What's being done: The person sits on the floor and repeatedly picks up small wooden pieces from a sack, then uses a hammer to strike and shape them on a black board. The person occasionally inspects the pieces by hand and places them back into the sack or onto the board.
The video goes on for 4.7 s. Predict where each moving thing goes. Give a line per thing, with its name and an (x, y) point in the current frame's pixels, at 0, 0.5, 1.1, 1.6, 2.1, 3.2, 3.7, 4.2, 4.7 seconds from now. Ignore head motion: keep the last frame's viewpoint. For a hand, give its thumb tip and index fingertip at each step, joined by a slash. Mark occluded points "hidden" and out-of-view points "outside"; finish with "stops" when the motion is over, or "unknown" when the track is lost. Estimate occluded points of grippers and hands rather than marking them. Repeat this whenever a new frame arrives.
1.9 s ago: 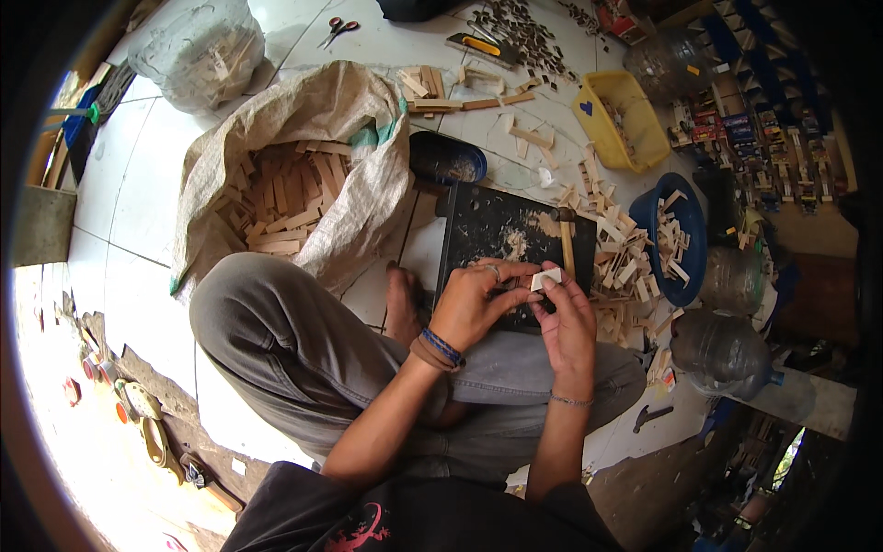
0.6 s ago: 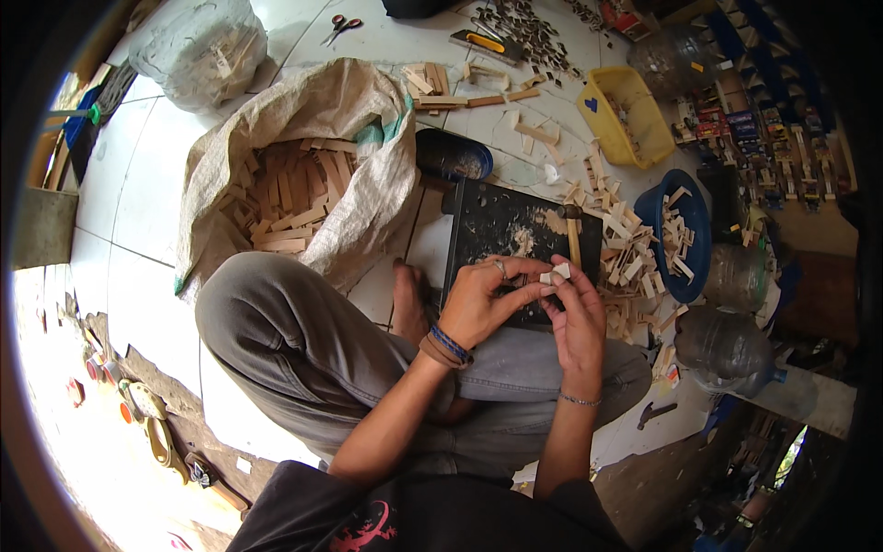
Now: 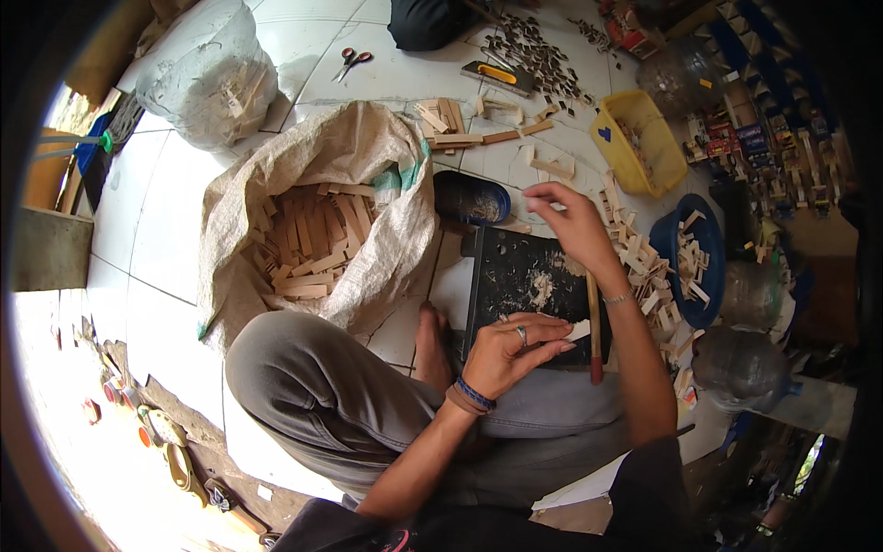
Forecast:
T-shaped wooden slat assembly: (578, 330) (581, 339) (572, 328) (568, 328) (570, 325) (561, 333) (564, 324) (556, 318) (559, 319)
left hand: (563, 350)/(566, 335) (564, 360)/(570, 340) (556, 346)/(560, 326) (557, 344)/(558, 320) (558, 342)/(559, 321) (556, 339)/(560, 319) (551, 335)/(553, 316) (540, 335)/(543, 312) (544, 343)/(549, 318)
right hand: (533, 204)/(528, 195) (468, 210)/(460, 203) (490, 190)/(485, 186) (584, 325)/(587, 319) (575, 333)/(578, 326) (572, 331)/(570, 323) (571, 337)/(568, 325) (562, 316)/(558, 304) (561, 313)/(555, 305)

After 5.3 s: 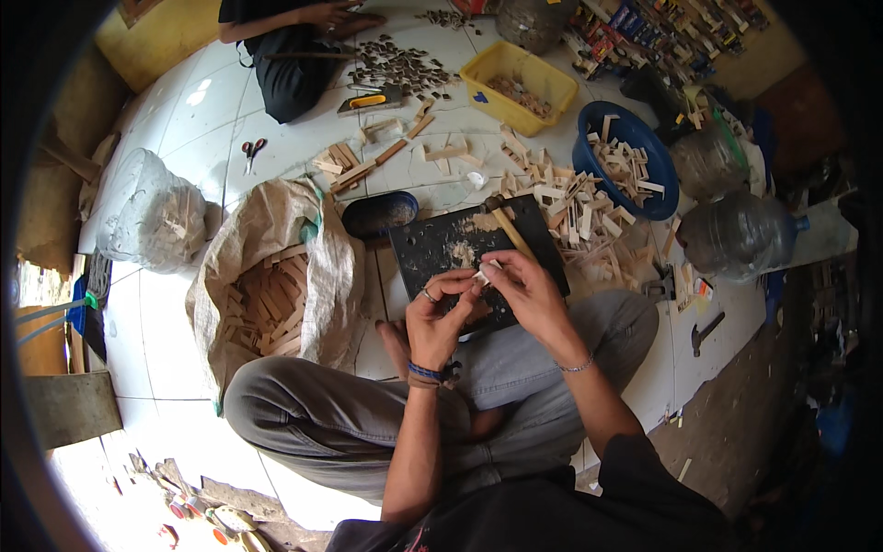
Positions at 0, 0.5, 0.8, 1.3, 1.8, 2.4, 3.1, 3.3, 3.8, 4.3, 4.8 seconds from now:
wooden-handled hammer: (509, 229) (526, 232) (535, 291) (529, 299) (554, 293) (518, 226) (502, 209) (501, 208) (499, 208) (507, 208) (510, 211)
left hand: (475, 293)/(472, 284) (480, 291)/(479, 282) (484, 290)/(484, 281) (485, 293)/(482, 282) (486, 293)/(483, 285) (482, 291)/(479, 281) (484, 288)/(476, 271) (481, 288)/(476, 273) (480, 290)/(476, 274) (483, 291)/(471, 263) (483, 290)/(468, 260)
right hand: (485, 271)/(484, 262) (549, 275)/(555, 268) (571, 342)/(566, 298) (572, 355)/(557, 316) (580, 352)/(577, 314) (512, 276)/(514, 294) (494, 258)/(498, 279) stops

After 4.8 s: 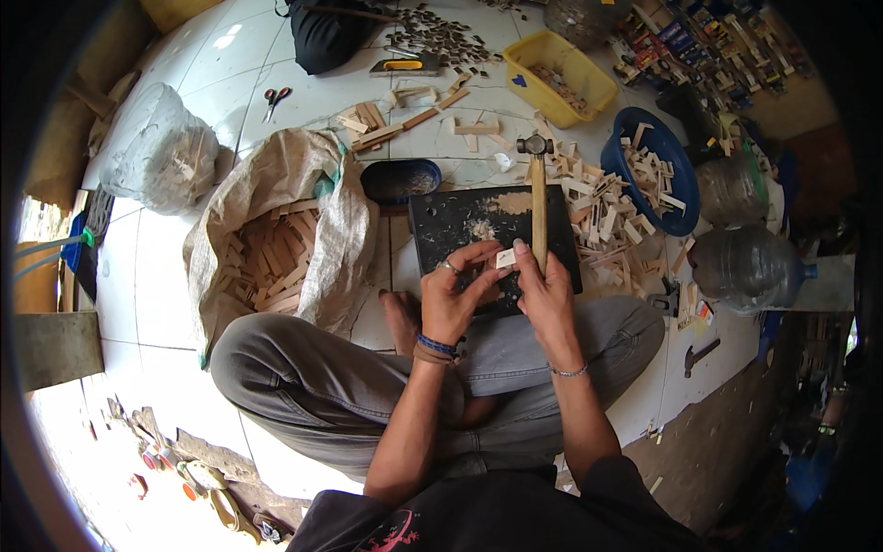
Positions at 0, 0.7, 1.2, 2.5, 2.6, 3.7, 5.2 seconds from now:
wooden-handled hammer: (538, 199) (538, 198) (534, 197) (572, 277) (573, 277) (547, 285) (519, 194)
left hand: (498, 274)/(489, 241) (500, 275)/(491, 243) (501, 267)/(500, 252) (506, 268)/(504, 256) (505, 268)/(504, 257) (504, 267)/(503, 257) (496, 268)/(491, 247)
right hand: (520, 241)/(515, 266) (519, 240)/(515, 264) (516, 244)/(511, 262) (582, 344)/(586, 299) (581, 345)/(584, 300) (574, 346)/(576, 302) (510, 238)/(515, 256)

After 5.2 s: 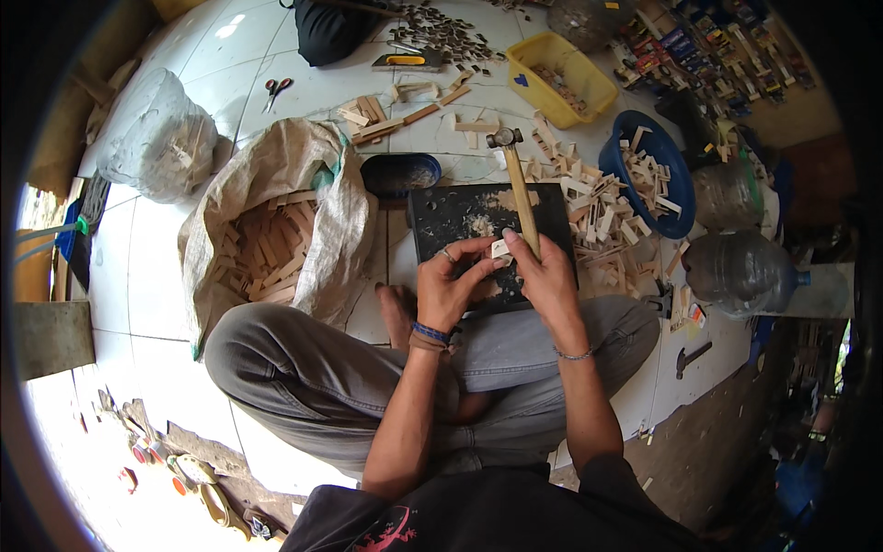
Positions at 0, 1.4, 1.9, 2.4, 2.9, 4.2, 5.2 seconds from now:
wooden-handled hammer: (519, 190) (543, 266) (574, 281) (540, 288) (553, 278) (538, 288) (543, 223)
T-shaped wooden slat assembly: (499, 248) (509, 251) (512, 253) (504, 260) (512, 253) (503, 255) (484, 259)
left hand: (494, 263)/(490, 243) (496, 271)/(493, 249) (497, 269)/(496, 251) (498, 269)/(495, 251) (498, 267)/(496, 250) (500, 264)/(493, 241) (481, 251)/(468, 224)
right hand: (509, 234)/(513, 253) (566, 315)/(570, 275) (579, 344)/(585, 300) (569, 350)/(571, 305) (575, 344)/(582, 299) (574, 340)/(582, 297) (549, 264)/(561, 237)

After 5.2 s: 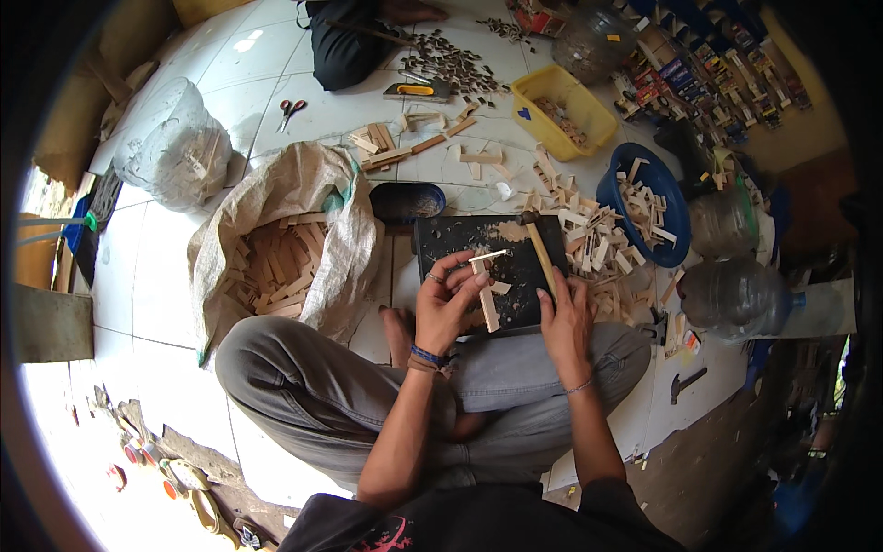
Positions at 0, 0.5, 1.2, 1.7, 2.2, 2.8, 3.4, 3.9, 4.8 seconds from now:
T-shaped wooden slat assembly: (484, 286) (471, 278) (477, 297) (499, 303) (499, 301) (508, 308) (507, 312) (499, 316) (500, 315)
small flat wooden piece: (501, 287) (510, 294) (509, 325) (522, 331) (522, 319) (522, 306) (514, 304) stops
left hand: (481, 278)/(470, 252) (458, 271)/(458, 251) (465, 275)/(464, 260) (490, 316)/(492, 287) (498, 314)/(502, 286) (503, 317)/(505, 294) (507, 315)/(508, 292) (453, 265)/(448, 242) (482, 254)/(474, 241)
right hand: (545, 292)/(557, 267) (519, 304)/(526, 293) (507, 323)/(505, 314) (512, 328)/(508, 322) (520, 323)/(508, 294) (526, 307)/(522, 298) (521, 302)/(517, 301) (521, 302)/(516, 303) (513, 305)/(508, 304)

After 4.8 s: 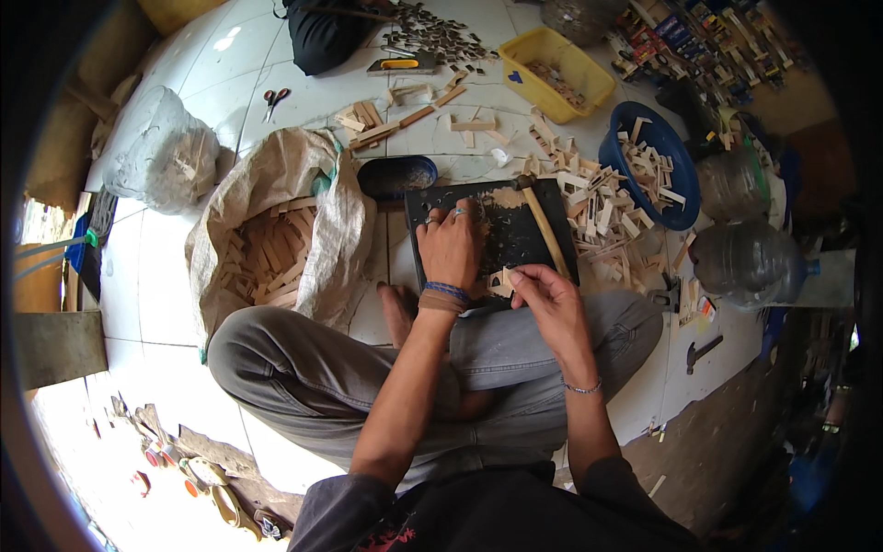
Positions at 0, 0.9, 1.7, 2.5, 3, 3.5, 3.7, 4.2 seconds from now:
left hand: (478, 224)/(469, 211) (467, 231)/(463, 217) (468, 236)/(458, 210) (497, 284)/(503, 261) (500, 298)/(509, 262) stops
right hand: (512, 275)/(507, 275) (503, 275)/(498, 276) (509, 274)/(504, 274) (526, 271)/(519, 270) stops

